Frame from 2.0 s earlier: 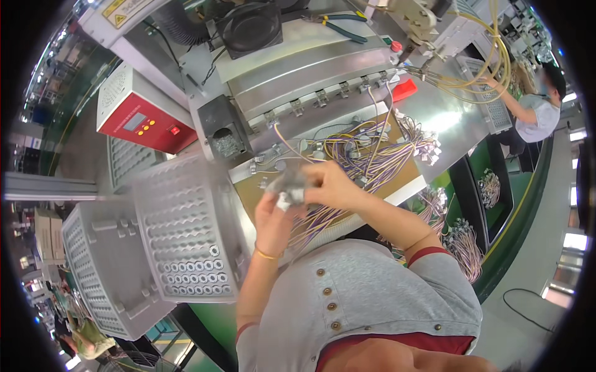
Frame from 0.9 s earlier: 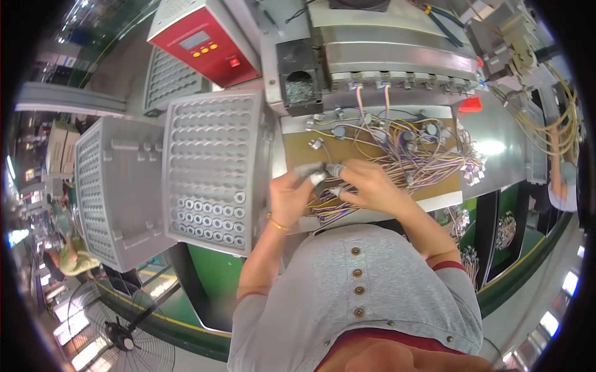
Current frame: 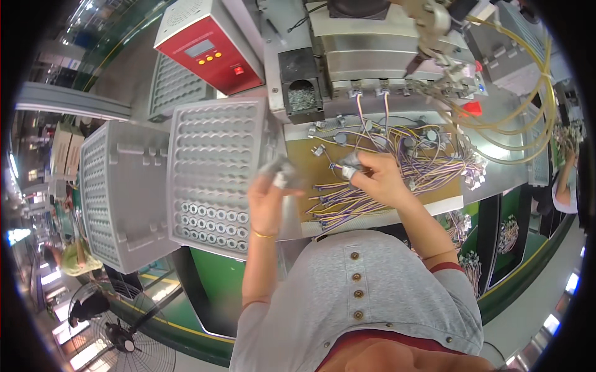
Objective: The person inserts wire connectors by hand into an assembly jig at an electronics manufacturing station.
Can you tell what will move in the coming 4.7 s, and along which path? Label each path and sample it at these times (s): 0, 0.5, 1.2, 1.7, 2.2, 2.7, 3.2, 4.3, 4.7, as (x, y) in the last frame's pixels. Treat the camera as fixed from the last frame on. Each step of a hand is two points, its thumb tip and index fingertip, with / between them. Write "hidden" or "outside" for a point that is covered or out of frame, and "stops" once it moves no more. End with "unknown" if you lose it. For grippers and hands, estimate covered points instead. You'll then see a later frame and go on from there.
purple and yellow wire harness: (405, 172) (412, 170) (417, 174) (419, 155) (415, 130) stops
purple and yellow wire harness: hidden hidden hidden hidden (377, 182) (412, 172) (424, 172) (429, 177) (447, 167)
small round metal motor: (282, 171) (339, 171) (357, 163) (418, 103) (410, 89) stops
small round metal motor: hidden hidden hidden hidden hidden hidden (186, 207) (364, 172) (394, 153)
left hand: (284, 177)/(280, 160) (339, 185)/(335, 160) (347, 172)/(352, 152) (307, 173)/(306, 161) (312, 190)/(320, 176) (279, 184)/(271, 171) (187, 201)/(178, 202) (356, 180)/(360, 163) (390, 167)/(394, 143)
right hand: (351, 173)/(347, 167) (356, 177)/(357, 173) (355, 171)/(348, 160) (422, 107)/(421, 114) (426, 110)/(424, 116) (364, 177)/(370, 173) (369, 173)/(372, 167) (373, 182)/(376, 178) (400, 156)/(396, 148)

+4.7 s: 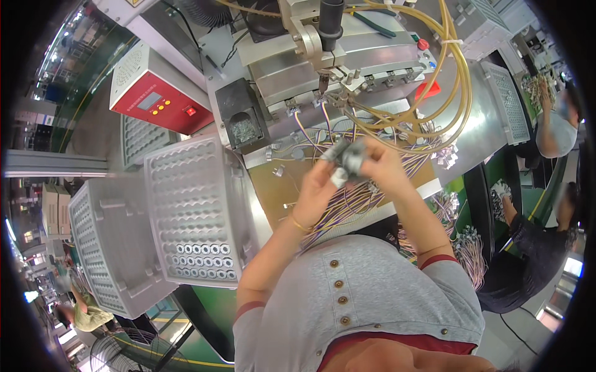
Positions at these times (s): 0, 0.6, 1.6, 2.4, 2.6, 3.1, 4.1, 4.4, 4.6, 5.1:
purple and yellow wire harness: (400, 160) (391, 148) (376, 119) stops
purple and yellow wire harness: hidden hidden (378, 175) (370, 179) (375, 177) (377, 177) (393, 146) hidden hidden hidden
purple and yellow wire harness: hidden hidden hidden hidden hidden hidden (371, 176) (349, 178) (331, 180) (369, 180)
small round metal motor: (346, 158) (386, 97) hidden hidden hidden hidden hidden hidden hidden hidden
small round metal motor: hidden hidden hidden (281, 198) (305, 192) (315, 189) (398, 93) hidden hidden hidden
left hand: (344, 174)/(345, 149) (281, 188)/(278, 175) (211, 226)/(200, 221) (280, 205)/(272, 186) (307, 204)/(299, 179) (306, 194)/(308, 181) (322, 202)/(323, 191) (280, 204)/(284, 194) (262, 214)/(263, 200) (188, 250)/(183, 254)
right hand: (354, 160)/(349, 152) (391, 98)/(389, 101) (324, 195)/(327, 190) (317, 194)/(312, 187) (321, 194)/(323, 189) (322, 195)/(328, 193) (401, 91)/(398, 95) (407, 97)/(404, 102) (375, 147)/(374, 136) (309, 204)/(307, 198)

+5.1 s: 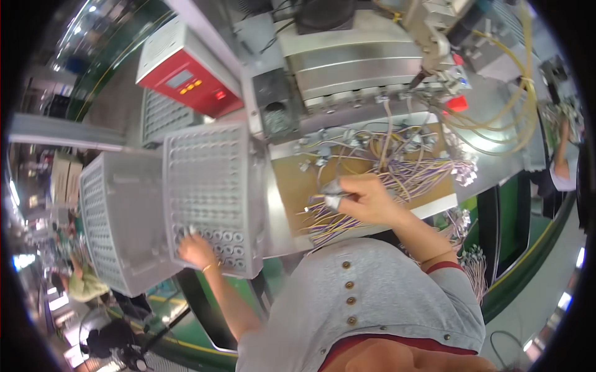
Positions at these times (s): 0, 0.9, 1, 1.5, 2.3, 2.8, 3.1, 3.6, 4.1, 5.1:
purple and yellow wire harness: (396, 186) (388, 185) (388, 185) (395, 188) (431, 151) (427, 144) (429, 140) hidden hidden (439, 133)
purple and yellow wire harness: hidden hidden hidden hidden (391, 186) (371, 183) (366, 178) (354, 171) (378, 179) (381, 183)
small round metal motor: (189, 232) (316, 195) (317, 197) (327, 194) (447, 109) (440, 105) (439, 100) hidden hidden hidden
small round metal motor: hidden hidden hidden hidden hidden hidden hidden hidden (198, 234) (305, 197)
left hand: (199, 232)/(193, 235) (317, 206)/(312, 181) (320, 208)/(314, 183) (320, 196)/(322, 182) (339, 203)/(342, 190) (312, 196)/(314, 187) (295, 192)/(294, 179) (262, 195)/(263, 184) (212, 232)/(207, 234) (306, 207)/(299, 184)
right hand: (335, 201)/(333, 195) (333, 196)/(338, 193) (335, 197)/(339, 193) (336, 198)/(342, 196) (451, 106)/(448, 112) (450, 100)/(444, 101) (447, 98)/(440, 94) (418, 155)/(418, 150) (315, 193)/(315, 185) (322, 196)/(324, 191)

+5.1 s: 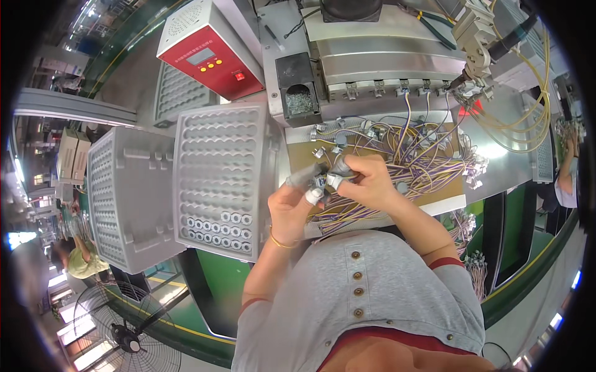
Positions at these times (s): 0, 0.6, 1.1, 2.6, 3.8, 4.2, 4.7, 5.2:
purple and yellow wire harness: (396, 172) (398, 170) (362, 155) (357, 131) stops
purple and yellow wire harness: hidden hidden (380, 184) (403, 175) (398, 180) (408, 172) (387, 154) (382, 129)
small round metal motor: (320, 180) (335, 162) (359, 105) (351, 93) stops
small round metal motor: hidden hidden hidden (211, 218) (330, 175) (339, 163) (385, 103) (380, 90)
left hand: (319, 191)/(315, 168) (324, 170)/(331, 148) (328, 196)/(330, 188) (221, 220)/(214, 218) (326, 180)/(327, 167) (331, 175)/(336, 155) (338, 190)/(343, 181) (323, 205)/(328, 195)
right hand: (337, 181)/(339, 177) (338, 172)/(333, 163) (365, 108)/(364, 113) (341, 176)/(350, 169) (340, 186)/(345, 181) (343, 171)/(343, 163) (390, 106)/(389, 112) (401, 113)/(398, 114)

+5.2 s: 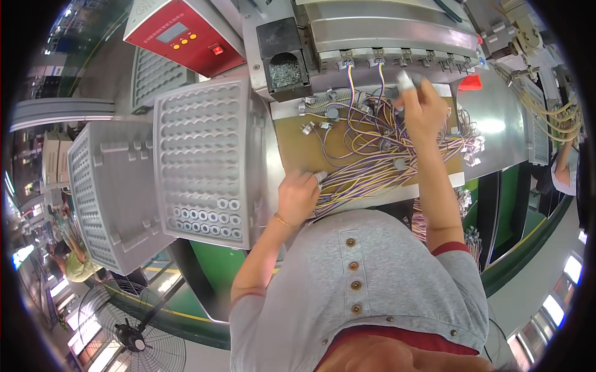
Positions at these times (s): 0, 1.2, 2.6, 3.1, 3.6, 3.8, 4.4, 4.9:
purple and yellow wire harness: (377, 165) (387, 164) (418, 155) (423, 157) (417, 155) (431, 148) (404, 125) hidden
purple and yellow wire harness: hidden hidden hidden hidden hidden hidden (357, 155) (346, 148)
small round metal motor: hidden hidden (337, 155) (349, 159) (347, 143) (373, 129) (411, 75) hidden
left hand: (315, 185)/(320, 174) (317, 170)/(303, 147) (335, 168)/(329, 139) (344, 166)/(339, 141) (330, 149)/(337, 130) (339, 154)/(347, 126) (291, 154)/(291, 142) (275, 169)/(279, 159)
right hand: (401, 85)/(398, 87) (342, 179)/(330, 152) (354, 159)/(357, 154) (362, 162)/(374, 157) (354, 149)/(351, 146) (372, 131)/(369, 127) (416, 71)/(409, 73) (379, 142)/(378, 126)

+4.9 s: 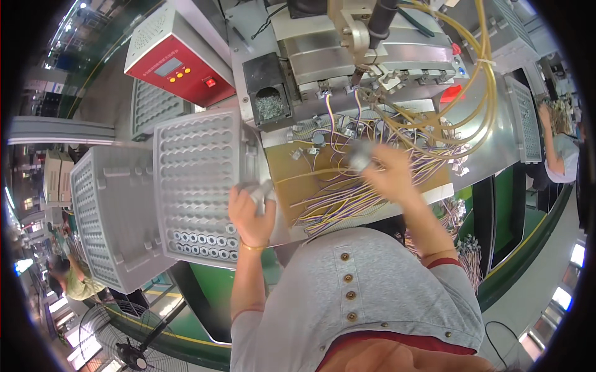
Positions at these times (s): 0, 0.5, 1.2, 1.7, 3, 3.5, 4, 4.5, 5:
purple and yellow wire harness: (331, 171) (351, 190) (379, 168) (379, 172) (414, 166) (407, 148) (406, 131) hidden hidden
purple and yellow wire harness: hidden hidden hidden hidden hidden (352, 187) (358, 189) (367, 192) (385, 172)
small round metal motor: hidden hidden (215, 233) (296, 188) (387, 131) (414, 98) hidden hidden hidden
left hand: (267, 195)/(269, 185) (266, 217)/(262, 210) (230, 229)/(218, 226) (297, 199)/(289, 175) (334, 182)/(337, 167) (294, 187)/(297, 176) (298, 206)/(298, 194) (234, 209)/(233, 203) (178, 237)/(168, 237)
right hand: (361, 163)/(359, 149) (302, 215)/(301, 208) (317, 179)/(321, 176) (321, 190)/(321, 182) (386, 132)/(384, 124) (419, 96)/(416, 95) (429, 113)/(423, 112) (314, 213)/(319, 205) (320, 174)/(321, 167)

